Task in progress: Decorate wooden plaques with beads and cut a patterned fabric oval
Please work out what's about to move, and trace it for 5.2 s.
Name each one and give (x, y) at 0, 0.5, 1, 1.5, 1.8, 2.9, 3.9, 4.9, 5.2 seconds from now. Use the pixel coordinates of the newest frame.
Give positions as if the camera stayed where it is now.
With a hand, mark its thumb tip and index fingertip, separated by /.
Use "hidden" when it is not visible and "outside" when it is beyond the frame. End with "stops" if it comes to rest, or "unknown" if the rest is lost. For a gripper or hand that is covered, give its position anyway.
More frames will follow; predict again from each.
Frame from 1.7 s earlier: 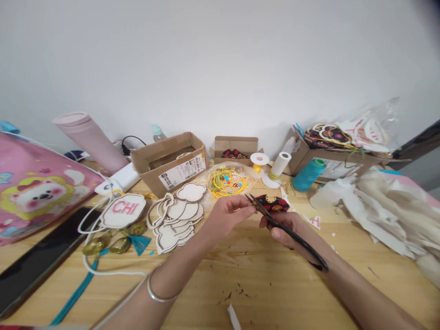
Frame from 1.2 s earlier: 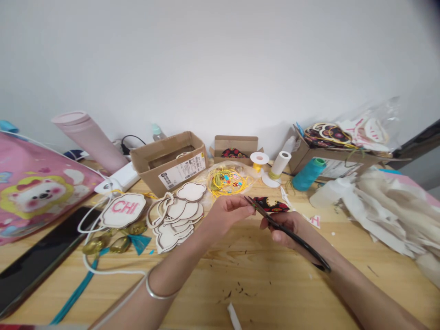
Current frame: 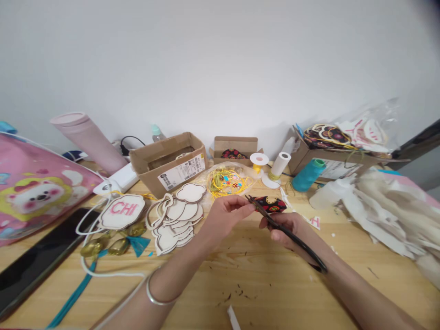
black and red patterned fabric oval: (269, 204) (261, 193) (261, 194) (263, 196) (265, 199) (269, 209) (274, 212) (269, 208) (269, 206)
left hand: (258, 206)/(254, 214) (261, 209)/(262, 211) (260, 208)/(260, 213) (258, 208)/(256, 215) (256, 208)/(254, 214) (256, 204)/(260, 206) (259, 204)/(260, 210) (261, 208)/(265, 210) (260, 206)/(265, 210)
right hand: (268, 233)/(262, 234) (271, 227)/(258, 230) (268, 227)/(263, 235) (266, 228)/(268, 237) (266, 230)/(271, 237) (273, 227)/(263, 231) (270, 226)/(260, 227) (273, 228)/(271, 236) (272, 230)/(272, 237)

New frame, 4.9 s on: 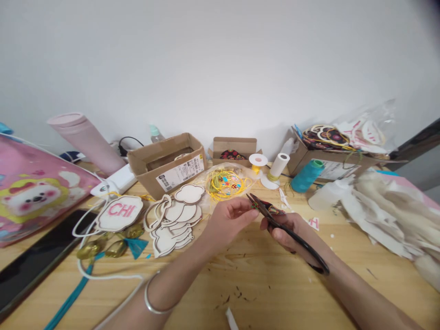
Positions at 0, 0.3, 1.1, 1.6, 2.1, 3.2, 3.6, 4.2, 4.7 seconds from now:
black and red patterned fabric oval: (268, 209) (268, 208) (265, 205) (264, 205) (264, 205) (261, 202) (265, 200) (264, 204) (263, 207)
left hand: (260, 210)/(264, 211) (259, 207)/(264, 212) (257, 214)/(260, 221) (256, 215)/(261, 220) (257, 212)/(261, 219) (255, 204)/(252, 207) (257, 205)/(254, 210) (256, 207)/(252, 215) (256, 208)/(250, 217)
right hand: (271, 230)/(269, 237) (271, 232)/(270, 238) (270, 240)/(272, 243) (272, 242)/(274, 244) (271, 240)/(273, 241) (267, 229)/(259, 233) (267, 230)/(260, 233) (268, 231)/(264, 235) (268, 232)/(269, 241)

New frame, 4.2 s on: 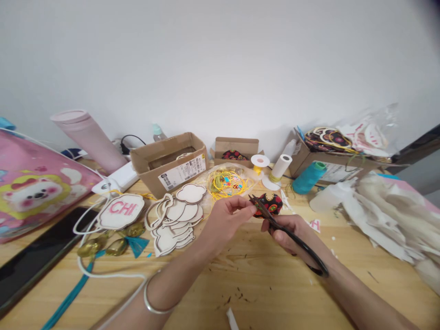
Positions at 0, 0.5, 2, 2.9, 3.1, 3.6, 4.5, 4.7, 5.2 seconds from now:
black and red patterned fabric oval: (267, 205) (266, 208) (263, 210) (260, 209) (260, 208) (259, 207) (259, 210) stops

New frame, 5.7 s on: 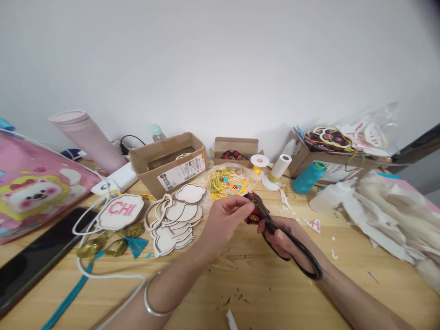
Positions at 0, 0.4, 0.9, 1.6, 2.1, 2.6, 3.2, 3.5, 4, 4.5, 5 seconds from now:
black scissors: (276, 230) (276, 230) (278, 228) (288, 215) (283, 214) (284, 212) (288, 203) (273, 203) (281, 209) (289, 203) (277, 201)
black and red patterned fabric oval: (254, 210) (253, 215) (255, 213) (261, 215) (260, 216) (259, 215) (259, 214) (259, 214) (263, 209) (252, 206) (253, 210)
left hand: (256, 205)/(257, 209) (259, 206)/(258, 211) (259, 207)/(257, 213) (268, 217)/(268, 224) (261, 211)/(259, 217) (229, 187)/(229, 192) (237, 213)/(244, 214) (238, 214)/(242, 219) (239, 207)/(244, 217) (254, 200)/(255, 197) (243, 198)/(250, 200)
right hand: (276, 231)/(259, 234) (273, 231)/(260, 235) (269, 221)/(266, 233) (266, 214)/(271, 204) (265, 211)/(266, 206) (267, 205)/(267, 204) (277, 200)/(275, 194) (269, 207)/(267, 198) (265, 205)/(264, 199) (276, 198)/(273, 196) (258, 199)/(262, 196)

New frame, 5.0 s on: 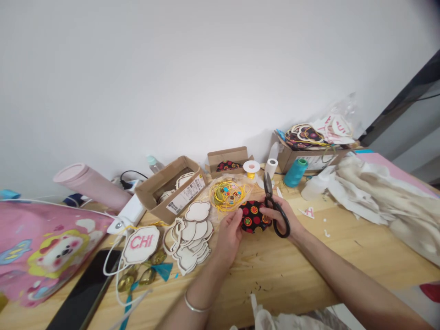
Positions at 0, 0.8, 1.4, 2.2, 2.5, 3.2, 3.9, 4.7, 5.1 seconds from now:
black scissors: (273, 204) (276, 206) (272, 226) (266, 227) (265, 226) (266, 226) (266, 225) (267, 230) (267, 230)
black and red patterned fabric oval: (255, 216) (239, 207) (229, 201) (234, 207) (234, 208) (235, 207) (235, 208) (239, 215) (240, 217)
left hand: (245, 210)/(252, 208) (241, 211)/(239, 207) (234, 204)/(230, 200) (242, 208)/(235, 202) (244, 210)/(236, 202) (244, 209)/(237, 203) (238, 206)/(236, 200) (242, 209)/(237, 204) (244, 211)/(238, 204)
right hand: (257, 207)/(260, 202) (274, 201)/(259, 203) (258, 229)/(264, 241) (257, 228)/(251, 229) (256, 225)/(254, 233) (256, 225)/(256, 234) (255, 223)/(256, 233) (259, 231)/(251, 233) (257, 228)/(248, 232)

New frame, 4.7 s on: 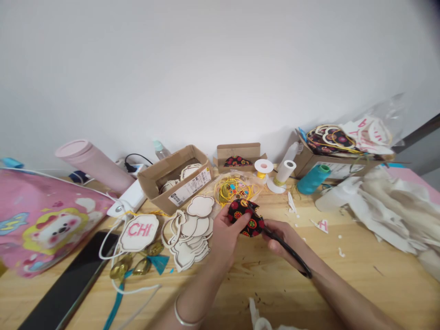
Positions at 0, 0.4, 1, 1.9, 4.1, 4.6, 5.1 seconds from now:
black scissors: (278, 241) (278, 241) (282, 241) (280, 237) (286, 214) stops
black and red patterned fabric oval: (247, 218) (247, 221) (247, 221) (247, 219) (257, 190) (259, 193) (260, 193)
left hand: (251, 212)/(245, 205) (253, 215)/(246, 206) (254, 215)/(248, 206) (253, 213)/(243, 203) (264, 186)/(259, 181) (267, 190)/(258, 180) (268, 191)/(259, 180)
right hand: (271, 243)/(257, 239) (269, 239)/(253, 238) (267, 239)/(259, 242) (268, 237)/(265, 242) (280, 208)/(265, 214) (282, 208)/(278, 222) (286, 207)/(278, 221)

